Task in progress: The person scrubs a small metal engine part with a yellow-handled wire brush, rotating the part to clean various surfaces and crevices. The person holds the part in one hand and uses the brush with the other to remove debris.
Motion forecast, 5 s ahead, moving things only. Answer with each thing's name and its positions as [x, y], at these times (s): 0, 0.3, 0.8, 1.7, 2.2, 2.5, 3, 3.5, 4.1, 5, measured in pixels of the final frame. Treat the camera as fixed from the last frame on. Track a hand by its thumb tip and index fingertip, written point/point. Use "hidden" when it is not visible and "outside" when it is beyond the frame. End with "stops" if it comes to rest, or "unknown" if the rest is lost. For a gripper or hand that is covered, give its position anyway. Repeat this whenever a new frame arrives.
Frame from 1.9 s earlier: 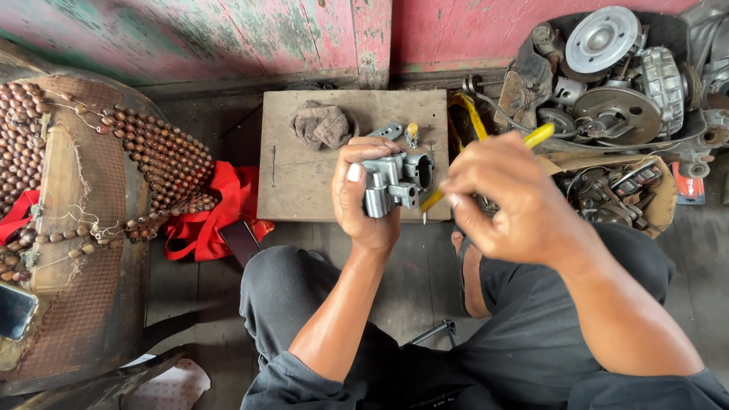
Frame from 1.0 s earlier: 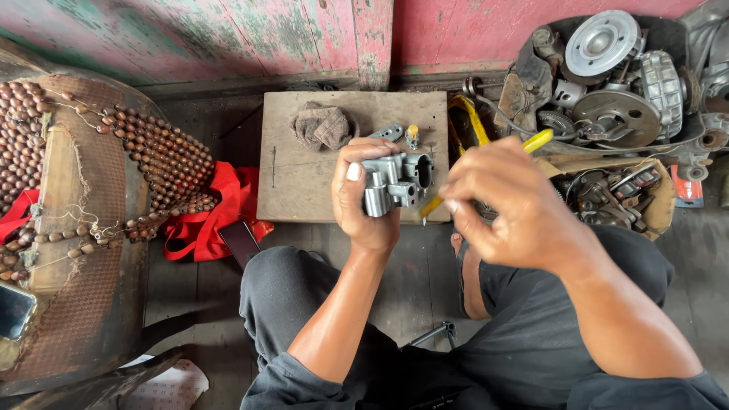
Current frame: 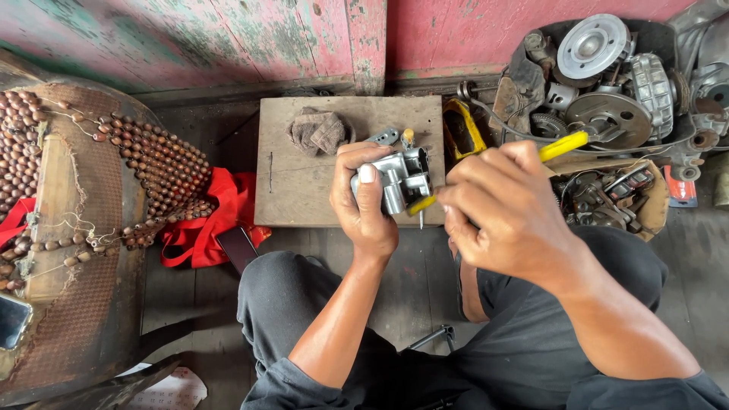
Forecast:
gray metal carburetor body: [396, 180] [392, 177] [393, 173] [398, 170] [401, 167] [399, 160] [409, 160] [415, 161] [415, 169] [415, 172]
yellow-handled wire brush: [498, 173] [514, 164] [518, 165] [522, 154] [523, 145] [485, 168] [484, 185] [482, 194] [495, 156] [497, 161]
left hand: [366, 171]/[388, 157] [357, 170]/[380, 157] [362, 167]/[382, 154] [365, 155]/[385, 149] [373, 148]/[388, 138] [366, 144]/[397, 133] [390, 145]/[384, 147] [410, 150]/[408, 131] [387, 144]/[414, 143] [385, 144]/[417, 143]
right hand: [446, 194]/[445, 201] [467, 178]/[463, 190] [458, 178]/[462, 192] [464, 170]/[467, 178] [483, 149]/[484, 151] [479, 154]/[482, 145] [467, 164]/[474, 161] [463, 170]/[472, 176] [455, 172]/[460, 180] [454, 180]/[457, 187]

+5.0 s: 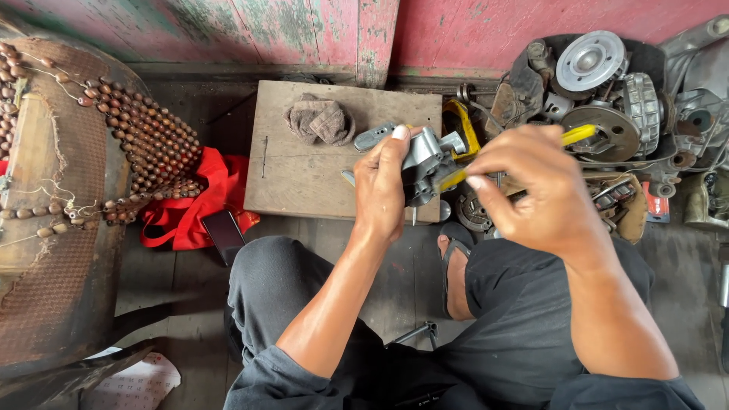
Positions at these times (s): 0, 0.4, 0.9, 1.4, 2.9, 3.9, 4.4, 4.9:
gray metal carburetor body: [427, 163] [430, 165] [422, 169] [424, 167] [438, 189] [431, 176] [422, 157] [420, 154]
yellow-handled wire brush: [515, 156] [521, 154] [560, 139] [547, 142] [562, 142] [553, 139] [504, 164] [501, 226]
left hand: [401, 131]/[430, 134] [407, 133]/[434, 140] [392, 129]/[422, 150] [387, 123]/[424, 141] [409, 135]/[441, 162] [395, 127]/[449, 150] [379, 121]/[445, 128] [392, 141]/[410, 124]
right hand: [469, 173]/[473, 180] [476, 172]/[477, 174] [521, 148]/[523, 152] [508, 153]/[514, 153] [523, 156]/[522, 161] [525, 147]/[525, 149] [503, 154]/[507, 145] [480, 198]/[481, 186]

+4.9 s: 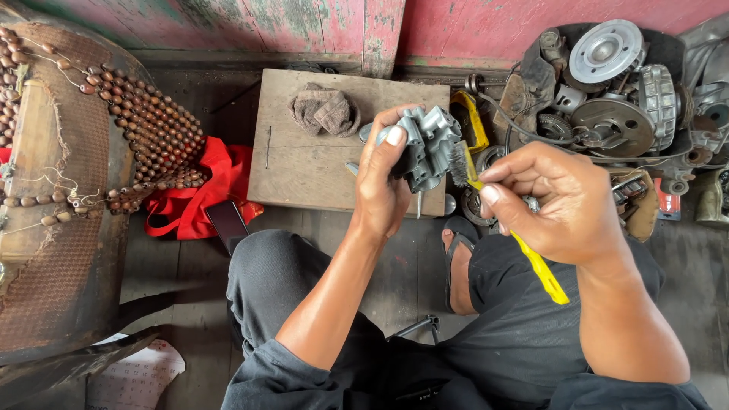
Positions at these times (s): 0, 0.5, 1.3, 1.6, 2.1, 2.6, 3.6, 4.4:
gray metal carburetor body: [427, 147] [431, 149] [409, 145] [407, 142] [411, 129] [426, 136] stops
yellow-handled wire brush: [509, 223] [493, 220] [527, 221] [526, 193] [502, 150] [526, 143] [580, 174] [552, 184]
left hand: [398, 133]/[417, 115] [433, 146]/[429, 124] [387, 129]/[401, 112] [358, 120]/[394, 132] [367, 112]/[421, 107] [371, 117]/[444, 115] [371, 118]/[427, 98] [419, 143]/[405, 109]
right hand: [489, 194]/[489, 181] [462, 188]/[464, 184] [498, 198]/[497, 187] [523, 183]/[523, 170] [503, 161]/[502, 127] [527, 149]/[542, 141] [554, 155]/[541, 149] [488, 176]/[496, 175]

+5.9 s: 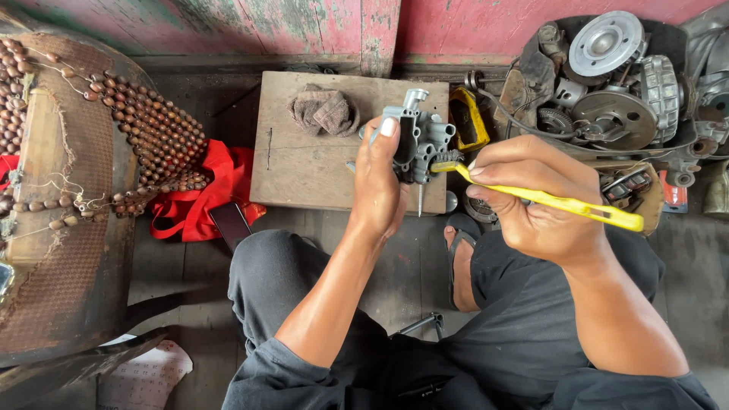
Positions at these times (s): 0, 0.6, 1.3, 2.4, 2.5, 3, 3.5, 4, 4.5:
gray metal carburetor body: [416, 137] [406, 134] [416, 140] [416, 145] [421, 148] [424, 153] [430, 160] [422, 161] [422, 160]
yellow-handled wire brush: [533, 195] [531, 170] [567, 182] [553, 161] [554, 160] [537, 150] [543, 150] [596, 139] [567, 146]
left hand: [389, 122]/[403, 128] [378, 124]/[390, 121] [386, 115]/[429, 115] [361, 111]/[432, 107] [367, 112]/[426, 99] [390, 114]/[444, 114] [401, 115]/[452, 127] [395, 117]/[438, 128] [391, 119]/[435, 128]
right hand: [474, 184]/[477, 178] [479, 167]/[474, 161] [509, 177]/[492, 175] [492, 168]/[493, 168] [488, 169]/[490, 163] [479, 166]/[479, 163] [482, 172]/[483, 170] [542, 145]/[537, 147] [502, 158]/[503, 151]

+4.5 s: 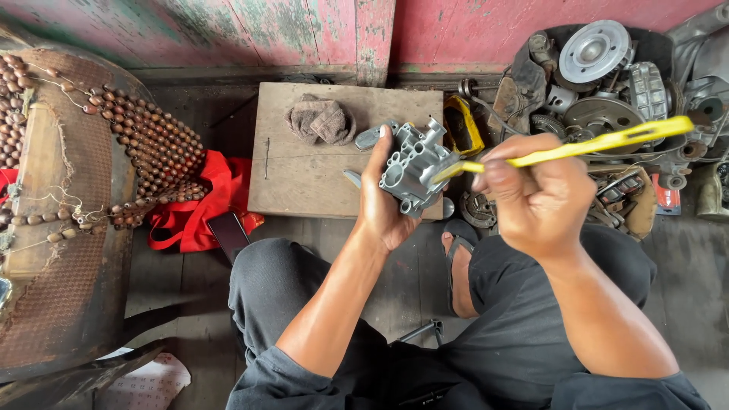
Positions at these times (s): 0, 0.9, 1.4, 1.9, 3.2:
gray metal carburetor body: [417, 167] [414, 168] [412, 167] [418, 168] [407, 148]
yellow-handled wire brush: [556, 153] [545, 145] [527, 168] [576, 159] [576, 162]
left hand: [386, 128]/[429, 137] [380, 129]/[427, 137] [379, 128]/[429, 134] [398, 135]/[439, 141] [382, 152]/[414, 118]
right hand: [494, 165]/[495, 158] [484, 164]/[482, 160] [466, 179]/[477, 172] [522, 142]/[528, 137] [554, 160]/[552, 144]

